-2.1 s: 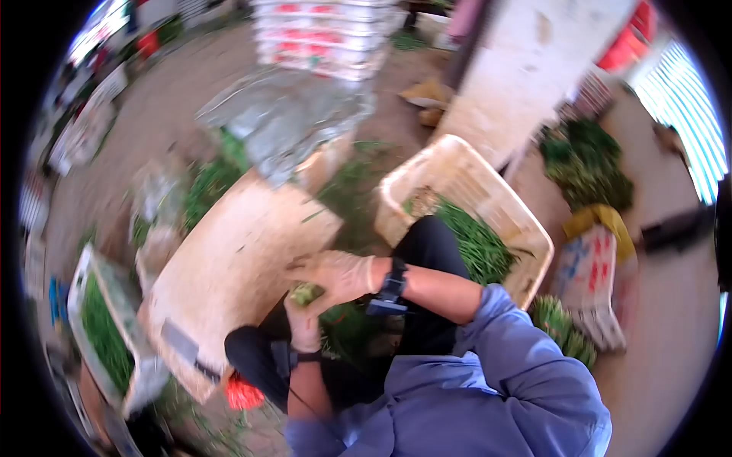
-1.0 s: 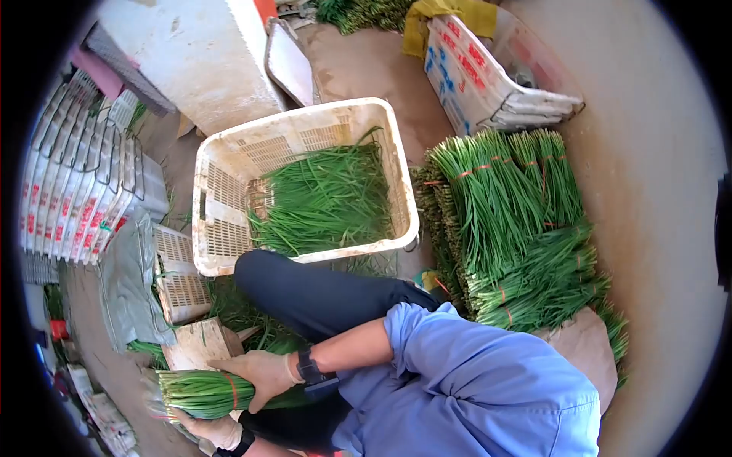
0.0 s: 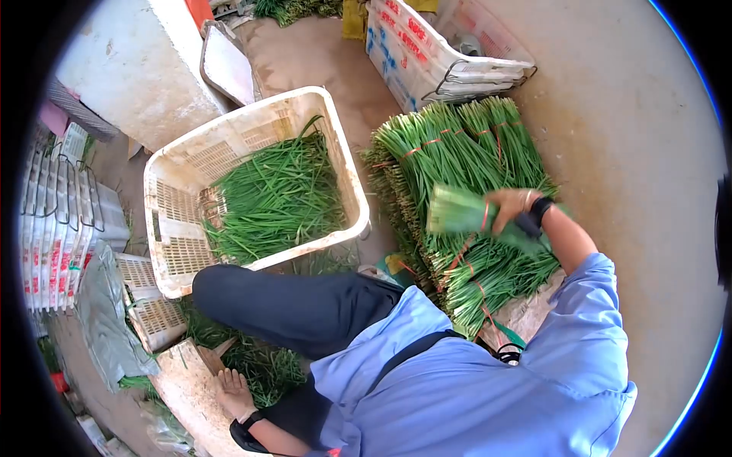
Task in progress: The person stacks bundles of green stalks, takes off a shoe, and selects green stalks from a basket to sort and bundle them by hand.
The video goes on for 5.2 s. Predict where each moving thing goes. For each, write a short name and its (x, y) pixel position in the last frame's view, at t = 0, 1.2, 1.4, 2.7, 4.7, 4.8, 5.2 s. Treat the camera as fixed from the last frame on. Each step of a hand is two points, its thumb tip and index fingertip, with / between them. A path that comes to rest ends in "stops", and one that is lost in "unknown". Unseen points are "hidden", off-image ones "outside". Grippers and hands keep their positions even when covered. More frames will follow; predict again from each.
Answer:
bundle of green stalks tied with red string: (489, 217) (503, 259) (503, 259) (503, 259) (503, 259) (503, 259) hidden
left hand: (212, 382)/(220, 372) (225, 389)/(231, 384) (229, 398)/(235, 397) (230, 402)/(237, 398) (231, 404)/(235, 402) (231, 405)/(234, 403) (235, 413)/(241, 412)
right hand: (498, 235)/(482, 213) (526, 224)/(530, 226) (490, 185)/(491, 187) (445, 250)/(444, 253) (442, 219)/(443, 223) (451, 222)/(453, 223) (388, 267)/(391, 261)

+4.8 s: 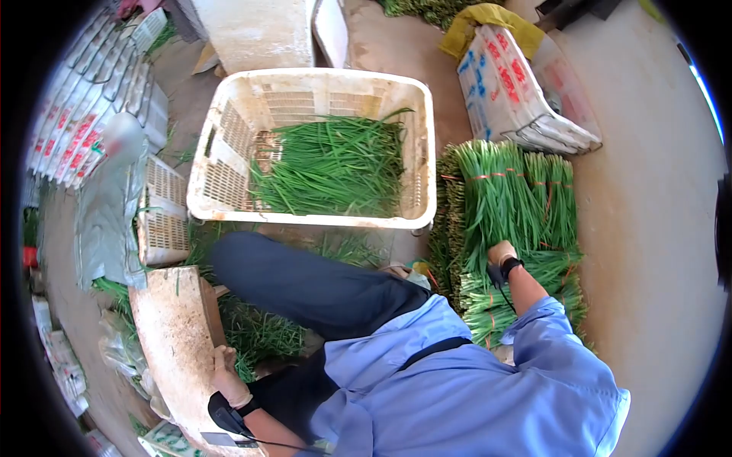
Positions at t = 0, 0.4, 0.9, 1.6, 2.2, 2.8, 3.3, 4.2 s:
red tying string: hidden hidden hidden hidden hidden outside outside (158, 395)
left hand: (217, 351)/(221, 349) (222, 361)/(229, 362) (228, 456)/outside (289, 448)/(293, 443) (288, 446)/(286, 444) outside (182, 395)/(183, 394) (198, 403)/(186, 408)
right hand: (490, 251)/(491, 253) (427, 270)/(429, 265) (338, 220)/(333, 218) (268, 226)/(268, 214) (176, 246)/(180, 230) (177, 265)/(168, 240) (185, 366)/(182, 366) (179, 314)/(170, 310)

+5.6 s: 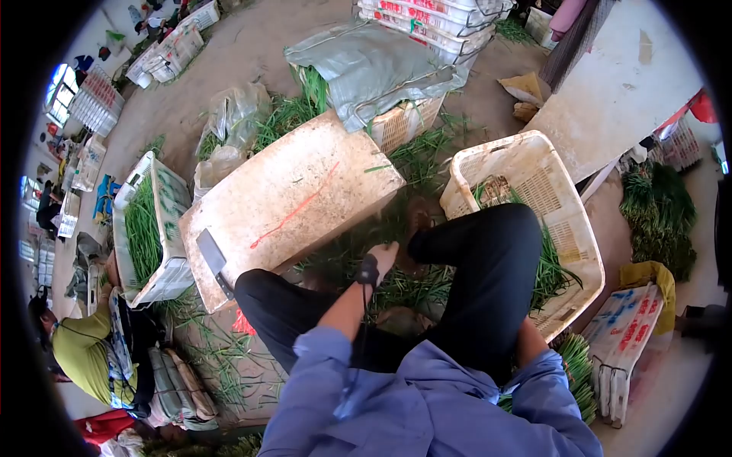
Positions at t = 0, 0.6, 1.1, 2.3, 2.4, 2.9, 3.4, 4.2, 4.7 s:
brown lace-up shoe: (420, 215) (396, 200) (327, 167) (296, 187) (309, 187) (347, 190) (341, 195) (385, 226) hidden
left hand: (398, 242)/(395, 251) (363, 227)/(391, 217) (294, 207)/(261, 178) (285, 240)/(312, 215) (294, 238)/(321, 217) (333, 242)/(343, 237) (342, 226)/(341, 221) (381, 265)/(380, 264) (385, 264)/(381, 267)
right hand: (499, 268)/(502, 269) (517, 211)/(495, 210) (496, 255)/(484, 236) (311, 263)/(295, 213) (312, 246)/(302, 215) (342, 205)/(347, 190) (347, 234)/(343, 226) (403, 254)/(403, 241) (437, 163)/(439, 152)

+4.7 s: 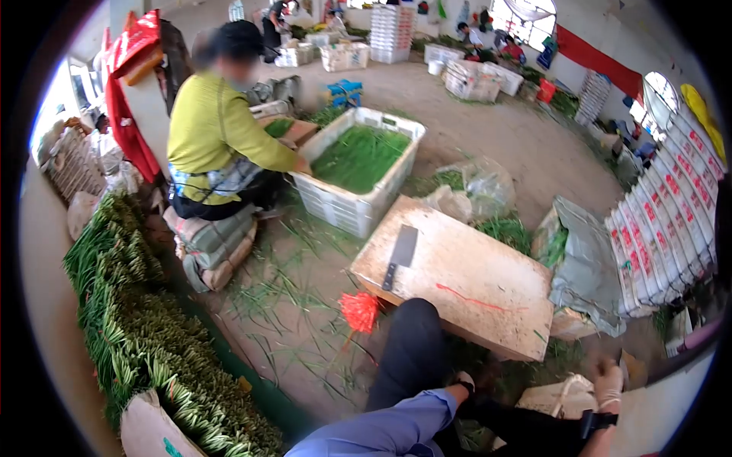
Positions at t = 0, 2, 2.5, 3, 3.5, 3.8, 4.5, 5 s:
cream plastic basket: (555, 406) (555, 406) (555, 406) (555, 406) (552, 454) (551, 454) (545, 445) (557, 429)

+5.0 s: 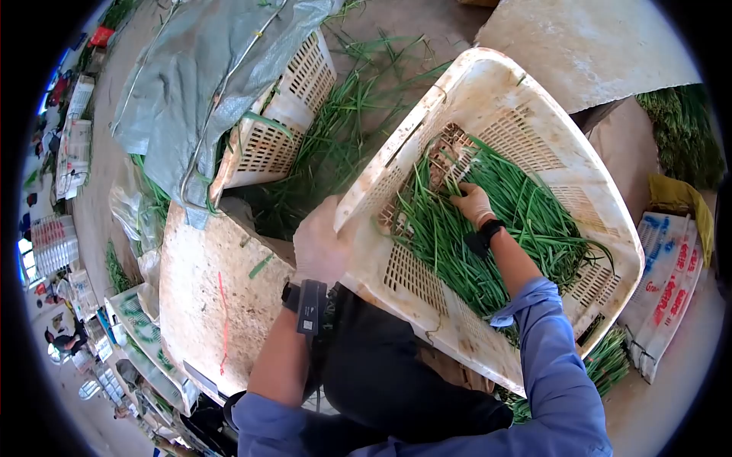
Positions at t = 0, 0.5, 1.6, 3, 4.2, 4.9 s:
cream plastic basket: (489, 219) (484, 220) (483, 224) (471, 220) (464, 221) (461, 220)
handful of loose green stalks: hidden hidden (492, 223) (461, 217) (437, 256) (449, 223)
right hand: (452, 197)/(457, 185) (441, 213)/(452, 205) (474, 187)/(470, 202) (433, 180)/(443, 173) (422, 253)/(422, 243) (423, 211)/(439, 191)

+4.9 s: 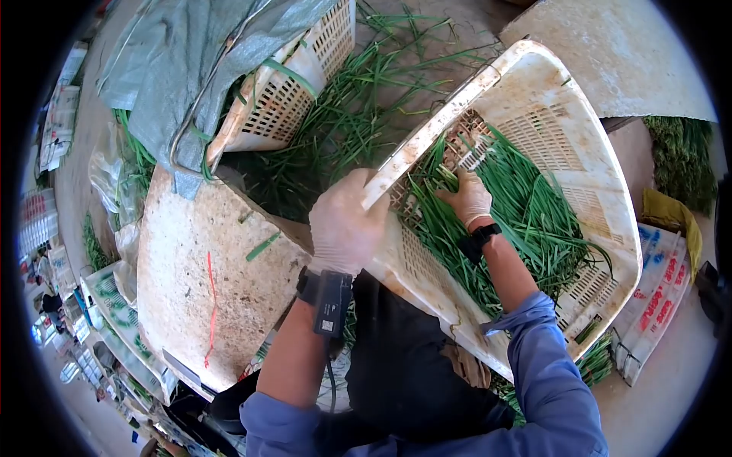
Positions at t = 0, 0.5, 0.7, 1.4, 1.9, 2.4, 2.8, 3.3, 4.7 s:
cream plastic basket: (501, 210) (503, 211) (503, 211) (503, 209) (510, 223) (541, 251) (546, 259) stops
handful of loose green stalks: (463, 211) (458, 228) (470, 212) (451, 183) (550, 233) (599, 310) (571, 374) (515, 358) (555, 296)
left hand: (382, 195)/(372, 178) (381, 196)/(372, 178) (380, 197)/(371, 180) (382, 195)/(373, 183) (380, 196)/(367, 182) (502, 320)/(443, 187) (565, 370)/(574, 330) (542, 350)/(550, 313) (572, 305)/(585, 269)
right hand: (438, 196)/(456, 177) (446, 217)/(446, 206) (463, 208)/(460, 195) (436, 147)/(442, 145) (592, 212)/(597, 200) (617, 279)/(619, 265) (602, 411)/(649, 294) (576, 362)/(583, 326) (634, 300)/(631, 283)

